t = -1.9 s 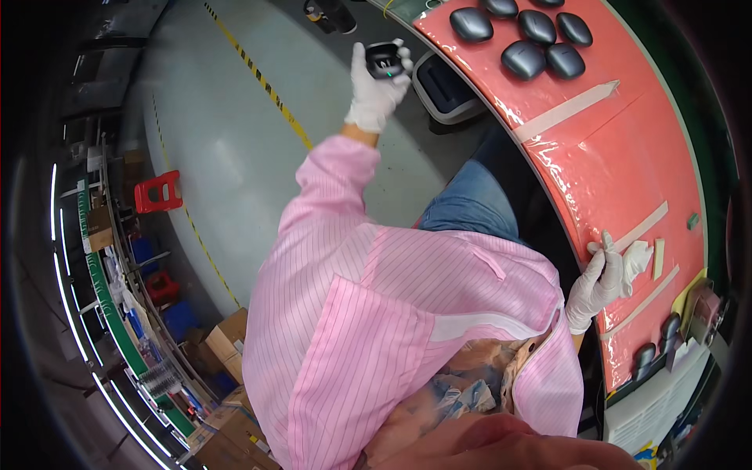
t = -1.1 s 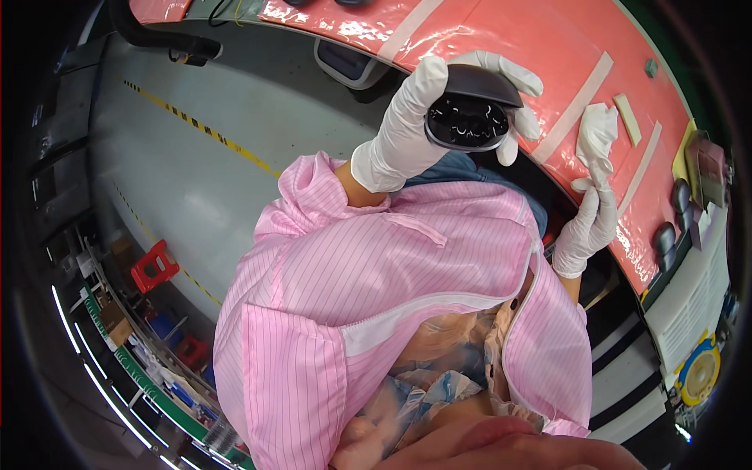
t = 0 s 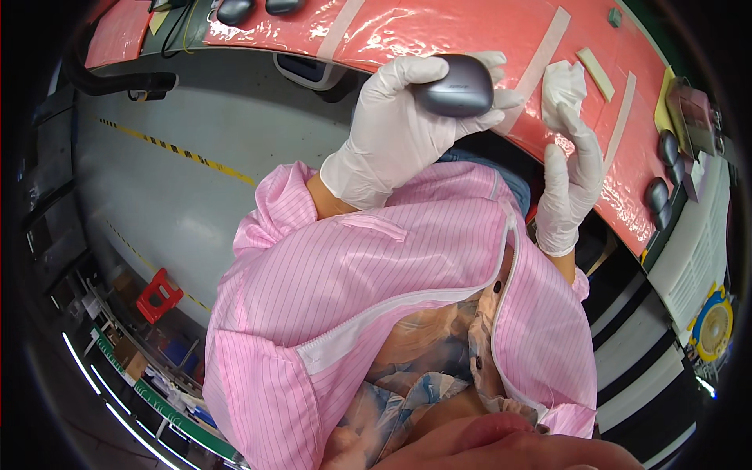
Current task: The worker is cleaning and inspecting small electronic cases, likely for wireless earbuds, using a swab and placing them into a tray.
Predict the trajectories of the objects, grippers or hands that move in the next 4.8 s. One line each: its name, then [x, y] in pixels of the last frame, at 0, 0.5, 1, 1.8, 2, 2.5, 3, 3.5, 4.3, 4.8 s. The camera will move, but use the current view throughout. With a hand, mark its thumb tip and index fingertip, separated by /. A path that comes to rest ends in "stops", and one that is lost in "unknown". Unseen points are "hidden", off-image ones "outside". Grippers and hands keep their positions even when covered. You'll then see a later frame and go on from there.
dark gray earbud case: [454, 86] [470, 107] [463, 100] [474, 108] [493, 110] [582, 152] [657, 129] stops
white cleaning cloth: [563, 92] [563, 92] [563, 86] [565, 71] stops
left hand: [433, 59]/[485, 63] [450, 77]/[503, 91] [460, 67]/[506, 82] [481, 71]/[507, 77] [498, 145]/[513, 52] [543, 179]/[556, 103] [536, 135]/[543, 103] [550, 157]/[563, 119] [536, 125]/[549, 97] outside
right hand: [544, 146]/[563, 112] [479, 146]/[492, 78] [556, 116]/[559, 91] [566, 105]/[571, 84] [566, 106]/[577, 83] [570, 160]/[601, 138] [614, 165]/[658, 170] [621, 185]/[658, 177] [623, 144]/[646, 126] [604, 132]/[610, 112]

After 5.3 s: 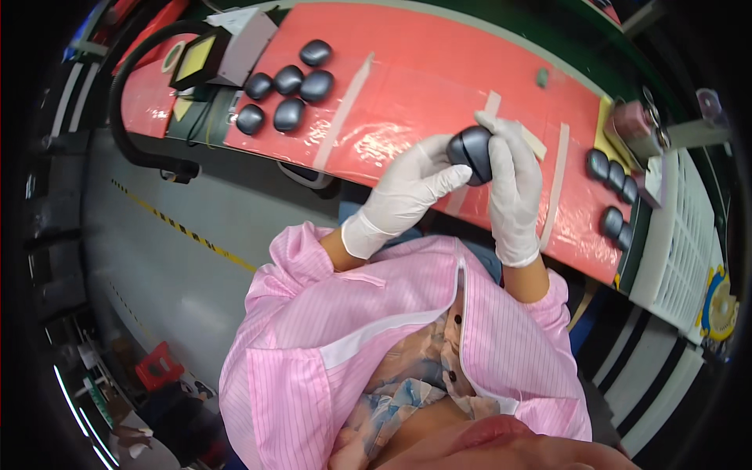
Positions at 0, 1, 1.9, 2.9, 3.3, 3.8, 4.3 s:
dark gray earbud case: [472, 155] [414, 225] [283, 180] [368, 209] [370, 208] [368, 205] [368, 197]
white cleaning cloth: [501, 150] [501, 150] [408, 159] [437, 179] [404, 199] [428, 196] [391, 202]
left hand: [469, 171]/[473, 143] [405, 207]/[445, 206] [248, 160]/[297, 150] [325, 182]/[394, 166] [353, 202]/[394, 165] [347, 208]/[393, 164] [333, 191]/[386, 156]
right hand: [490, 143]/[481, 123] [481, 182]/[483, 157] [417, 174]/[406, 165] [436, 201]/[431, 185] [419, 209]/[408, 195] [432, 207]/[422, 195] [416, 204]/[401, 196]

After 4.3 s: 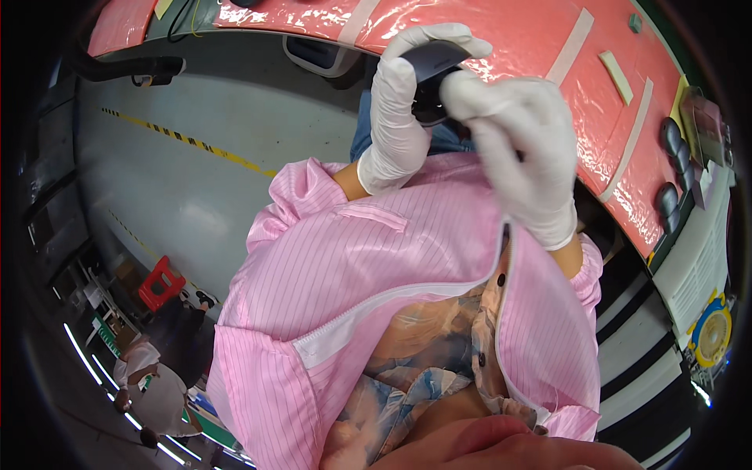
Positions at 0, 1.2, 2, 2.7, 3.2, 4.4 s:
dark gray earbud case: [431, 80] [435, 52] [445, 69] [451, 76] [467, 88] [481, 90]
white cleaning cloth: [461, 94] [452, 104] [523, 92] [556, 81] [565, 66] [537, 90]
left hand: [380, 62]/[455, 31] [433, 60]/[436, 9] [389, 26]/[457, 38] [400, 19]/[491, 41] [442, 23]/[510, 72] [498, 56]/[531, 64]
right hand: [496, 105]/[476, 88] [451, 111]/[449, 93] [527, 103]/[530, 84] [557, 99]/[559, 72] [572, 87]/[573, 61] [542, 109]/[539, 92]

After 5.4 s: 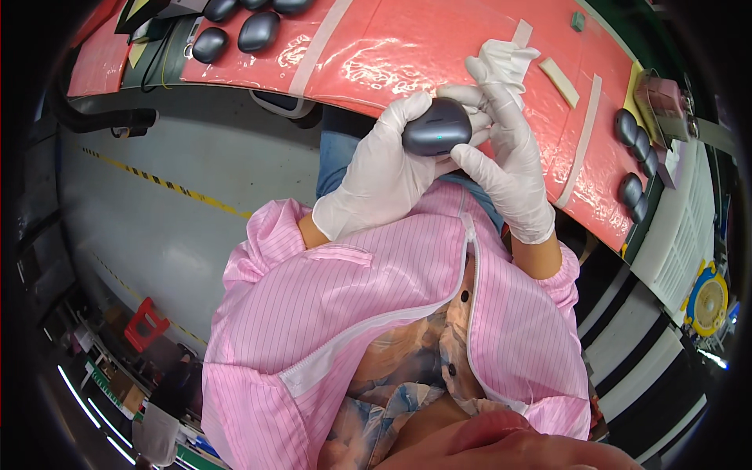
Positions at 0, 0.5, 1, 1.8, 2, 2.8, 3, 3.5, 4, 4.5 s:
dark gray earbud case: [436, 127] [438, 129] [458, 130] [598, 157] [594, 158] [594, 158] [594, 158] [584, 152] [596, 173] [606, 194]
dark gray earbud case: [630, 189] [630, 189] [630, 189] [630, 189] [630, 189] [630, 189] [630, 189] [630, 189] [642, 208] [712, 222]
dark gray earbud case: [638, 208] [638, 208] [638, 208] [638, 208] [638, 208] [638, 208] [638, 208] [638, 206] [660, 260] [708, 219]
left hand: [415, 92]/[463, 101] [399, 79]/[474, 100] [473, 166]/[472, 71] [466, 118]/[466, 71] [464, 118]/[464, 71] [483, 123]/[482, 80] [565, 167]/[587, 128] [597, 180]/[622, 155] [618, 212]/[654, 195] [606, 208]/[638, 188]
right hand: [450, 152]/[469, 64] [511, 138]/[524, 82] [492, 149]/[535, 100] [591, 158]/[645, 158] [591, 162]/[637, 152] [642, 219]/[648, 217] [635, 215]/[633, 214] [628, 203]/[630, 206] [648, 251]/[641, 211] [704, 212]/[707, 217]

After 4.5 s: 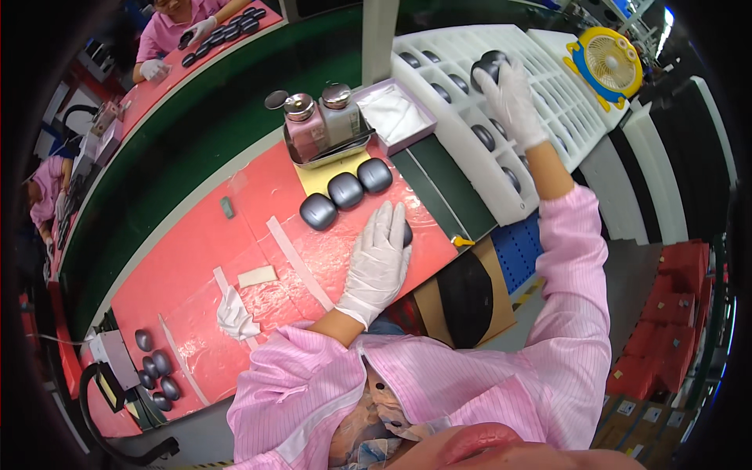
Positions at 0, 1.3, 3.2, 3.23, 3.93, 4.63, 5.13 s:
dark gray earbud case: [143, 340] [140, 323] [184, 434] [184, 434] [208, 416] [208, 341] [207, 347]
white cleaning cloth: [236, 316] [236, 316] [241, 322] [242, 318] [243, 316] [246, 327] [254, 326]
left hand: [406, 250]/[397, 206] [150, 326]/[139, 330] [174, 420]/[174, 415] [174, 420]/[171, 423] [183, 428]/[202, 399] [178, 342]/[200, 316] [183, 355]/[199, 323]
right hand: [480, 75]/[492, 65] [296, 326]/[287, 324] [246, 337]/[233, 333] [245, 341]/[231, 338] [241, 332]/[230, 329] [240, 347]/[233, 343] [246, 344]/[240, 341]

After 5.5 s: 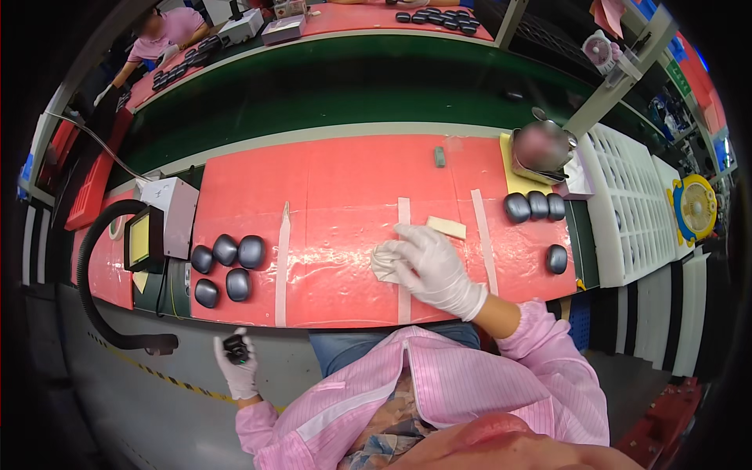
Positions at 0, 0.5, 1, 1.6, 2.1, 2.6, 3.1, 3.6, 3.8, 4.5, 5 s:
dark gray earbud case: [236, 349] [204, 341] [192, 351] [208, 350] [269, 347] [369, 287] [368, 305] [372, 316] [375, 324] [369, 322] [370, 315]
white cleaning cloth: [387, 262] [396, 276] [396, 276] [385, 249] [545, 117] [477, 169] [430, 246] [401, 293] [413, 273] [409, 287] [403, 322]
left hand: [212, 343]/[235, 334] [186, 336]/[195, 328] [201, 333]/[187, 328] [192, 358]/[199, 342] [233, 350]/[253, 316] [325, 263]/[380, 251] [335, 282]/[385, 270] [337, 293]/[388, 283] [341, 317]/[383, 285] [328, 295]/[388, 290] [351, 323]/[382, 286]
right hand: [400, 258]/[395, 245] [470, 78]/[492, 79] [416, 80]/[428, 69] [389, 264]/[379, 250] [550, 123]/[549, 117] [488, 207]/[479, 194] [427, 289]/[416, 278] [416, 312]/[402, 311] [417, 302]/[402, 298] [413, 309]/[397, 308] [389, 347]/[383, 343]

